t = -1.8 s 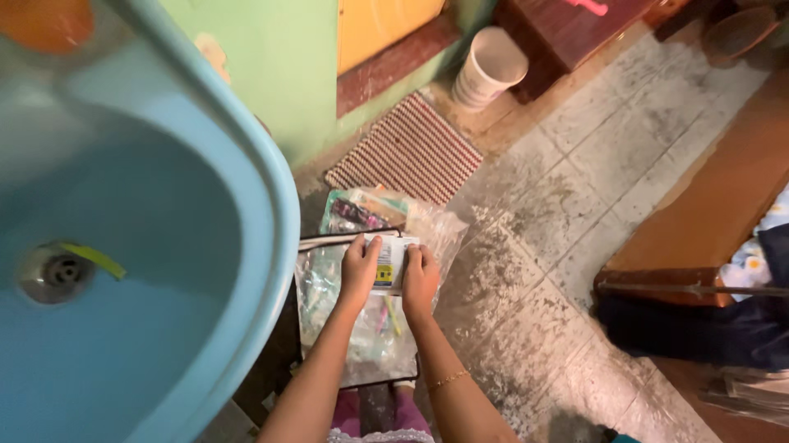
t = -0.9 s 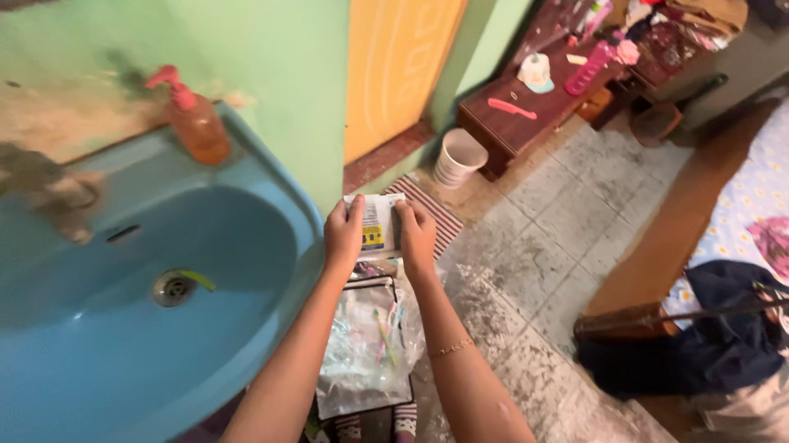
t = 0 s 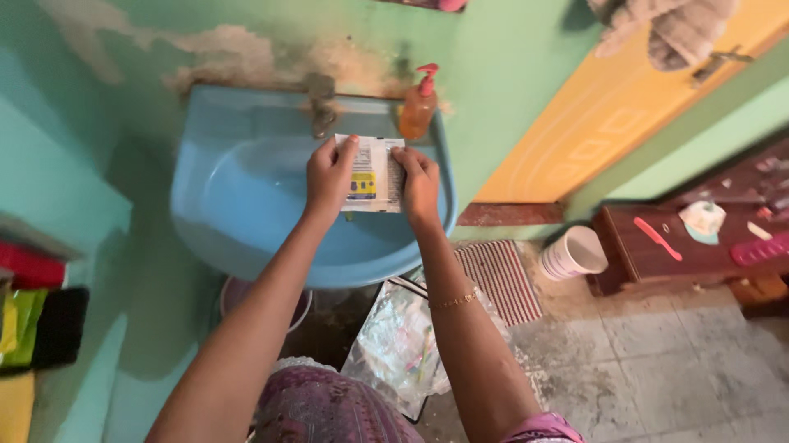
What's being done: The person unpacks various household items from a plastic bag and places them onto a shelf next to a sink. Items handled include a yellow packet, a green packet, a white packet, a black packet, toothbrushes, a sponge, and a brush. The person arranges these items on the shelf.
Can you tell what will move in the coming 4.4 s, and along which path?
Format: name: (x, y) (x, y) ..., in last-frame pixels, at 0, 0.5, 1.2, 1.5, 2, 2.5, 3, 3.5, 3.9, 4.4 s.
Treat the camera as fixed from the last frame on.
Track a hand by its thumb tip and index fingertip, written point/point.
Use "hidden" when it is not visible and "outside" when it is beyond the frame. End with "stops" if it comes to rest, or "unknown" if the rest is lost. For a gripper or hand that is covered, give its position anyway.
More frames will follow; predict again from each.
white packet with yellow label: (370, 174) (258, 191) outside outside outside outside outside outside hidden hidden
left hand: (355, 138)/(356, 153) (231, 158)/(244, 169) outside outside outside outside outside (232, 156)/(228, 148) (424, 198)/(423, 193) (498, 252)/(497, 248)
right hand: (401, 151)/(391, 161) (286, 155)/(284, 174) (8, 252)/(16, 230) outside outside outside (0, 247)/outside (269, 175)/(265, 166) (476, 223)/(480, 215) (525, 292)/(530, 288)

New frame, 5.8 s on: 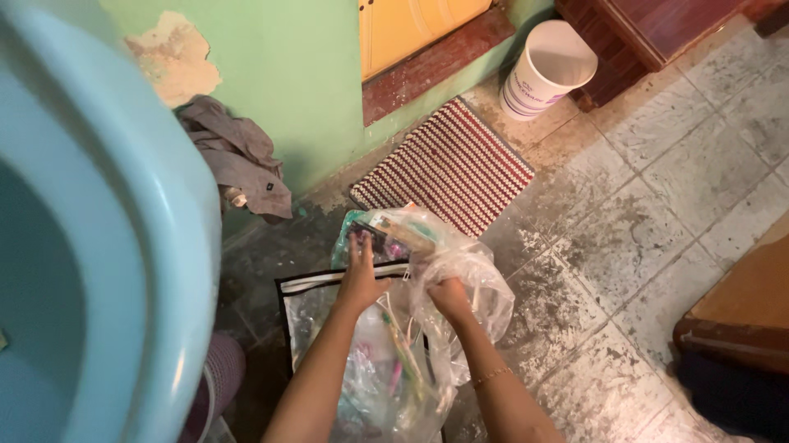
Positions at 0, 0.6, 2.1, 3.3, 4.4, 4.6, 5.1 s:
clear plastic bag: (438, 295) (439, 293) (399, 320) (383, 394) stops
strip of black shampoo sachets: (370, 239) (370, 239) (449, 312) outside hidden hidden outside
left hand: (392, 282)/(364, 231) (391, 310)/(372, 254) (423, 283)/(391, 240) unknown
right hand: (431, 286)/(429, 269) (429, 279)/(431, 271) (483, 320)/(453, 276) unknown

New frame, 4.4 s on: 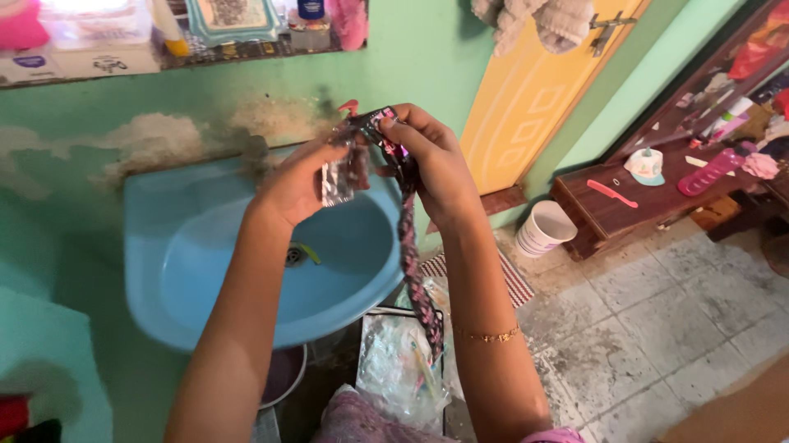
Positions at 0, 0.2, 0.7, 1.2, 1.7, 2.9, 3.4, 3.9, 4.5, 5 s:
strip of black shampoo sachets: (397, 178) (373, 188) (349, 206) (388, 223) (377, 222) (349, 230) (351, 235) (315, 220) (329, 213) (301, 209)
left hand: (342, 148)/(361, 138) (303, 131)/(346, 113) (323, 133)/(324, 130) (343, 157)/(360, 162) (360, 154)/(373, 163) (313, 177)/(330, 174) (341, 189)/(343, 191) (277, 167)/(274, 173) (316, 188)/(326, 178) (279, 178)/(282, 178)
right hand: (388, 120)/(383, 126) (357, 148)/(356, 161) (350, 223)/(348, 237) (386, 184)/(380, 185) (371, 163)/(384, 177) (333, 195)/(337, 202) (337, 192)/(354, 199) (350, 244)/(348, 245) (326, 178)/(335, 187) (320, 218)/(327, 222)

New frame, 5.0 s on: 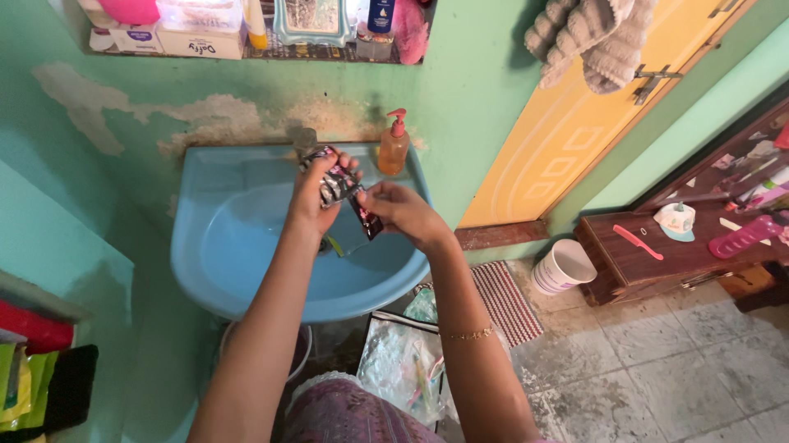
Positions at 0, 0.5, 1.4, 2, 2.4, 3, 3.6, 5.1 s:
strip of black shampoo sachets: (344, 191) (350, 190) (349, 195) (353, 194) (348, 186) (351, 185) (356, 188) (92, 305)
left hand: (333, 156)/(336, 156) (335, 171)/(337, 156) (345, 172)/(356, 172) (357, 175)/(357, 162) (350, 160)/(350, 162) (326, 173)/(349, 172) (344, 184)/(354, 185) (70, 293)/(83, 276)
right hand: (361, 196)/(365, 203) (382, 170)/(372, 179) (367, 190)/(365, 184) (371, 169)/(372, 141) (358, 190)/(359, 160) (351, 199)/(363, 172) (353, 199)/(364, 170) (101, 323)/(81, 280)

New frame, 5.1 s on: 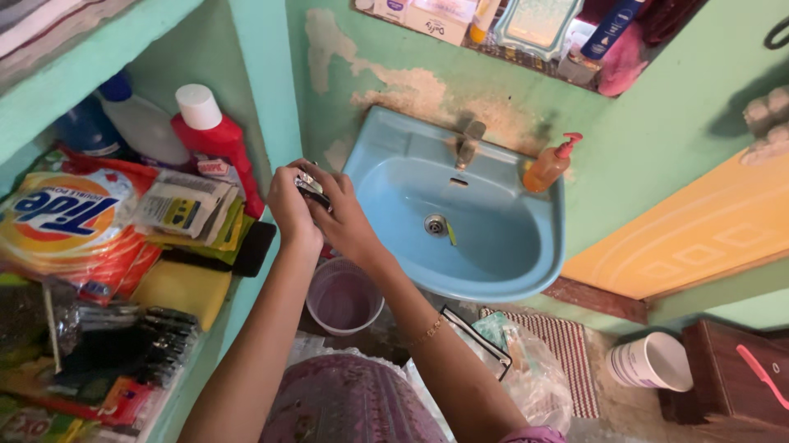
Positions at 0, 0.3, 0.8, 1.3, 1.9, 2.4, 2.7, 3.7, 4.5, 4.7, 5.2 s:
strip of black shampoo sachets: (309, 187) (297, 198) (310, 208) (249, 232) (154, 266) (126, 266) (136, 260) (100, 285) stops
dark blue scouring pad: (105, 352) (105, 352) (105, 352) (105, 352) hidden hidden hidden (69, 347) (129, 206) (144, 197) (152, 187)
steel scrubber on a card: (62, 320) (62, 320) (62, 320) (62, 320) (62, 320) (62, 320) (62, 320) (22, 306) hidden hidden hidden
left hand: (293, 172)/(303, 163) (278, 183)/(286, 169) (287, 191)/(298, 182) (223, 194)/(237, 190) (143, 233)/(154, 226) (106, 239)/(119, 219) (75, 251)/(93, 224) outside (45, 296)/(30, 292) (35, 292)/(18, 285) (42, 296)/(32, 283)
right hand: (308, 204)/(310, 165) (296, 218)/(291, 174) (305, 225)/(301, 183) (262, 249)/(252, 207) (180, 294)/(158, 260) (149, 296)/(143, 247) (153, 279)/(142, 254) (136, 353)/(82, 314) (186, 225)/(147, 200) (193, 209)/(150, 189) (196, 217)/(169, 193)

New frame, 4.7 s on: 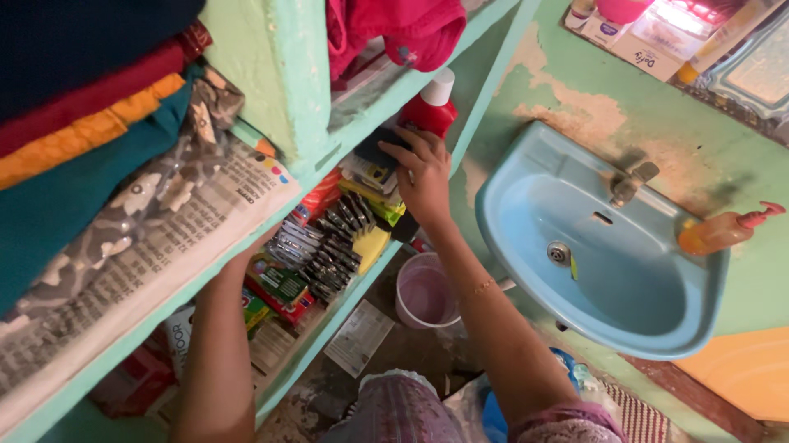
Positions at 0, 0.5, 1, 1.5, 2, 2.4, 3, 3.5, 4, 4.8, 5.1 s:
strip of black shampoo sachets: (350, 214) (350, 214) (335, 198) (366, 216) (375, 213) (375, 213) (352, 209) (345, 204) (356, 208) (323, 254) (321, 249)
dark blue scouring pad: (380, 148) (378, 140) (381, 168) (405, 159) (407, 158) (404, 153) (384, 160) stops
steel scrubber on a card: hidden hidden (259, 179) (308, 211) (308, 211) (308, 211) (272, 207) (243, 205) (254, 211) (243, 199) (243, 199)
left hand: (278, 194)/(267, 184) (280, 198)/(273, 185) (244, 177)/(252, 154) (396, 167)/(387, 138) (392, 156)/(385, 129) (380, 152)/(362, 128) (324, 194)/(339, 177) (314, 210)/(322, 197) (317, 216)/(337, 189) (314, 229)/(329, 216) (307, 240)/(317, 222)
right hand: (403, 169)/(384, 143) (401, 176)/(391, 150) (318, 216)/(337, 175) (375, 209)/(375, 202) (404, 197)/(419, 155) (399, 192)/(415, 165) (346, 226)/(355, 198) (337, 228)/(352, 198) (350, 225)/(368, 193) (301, 281)/(328, 228) (302, 277)/(331, 224)

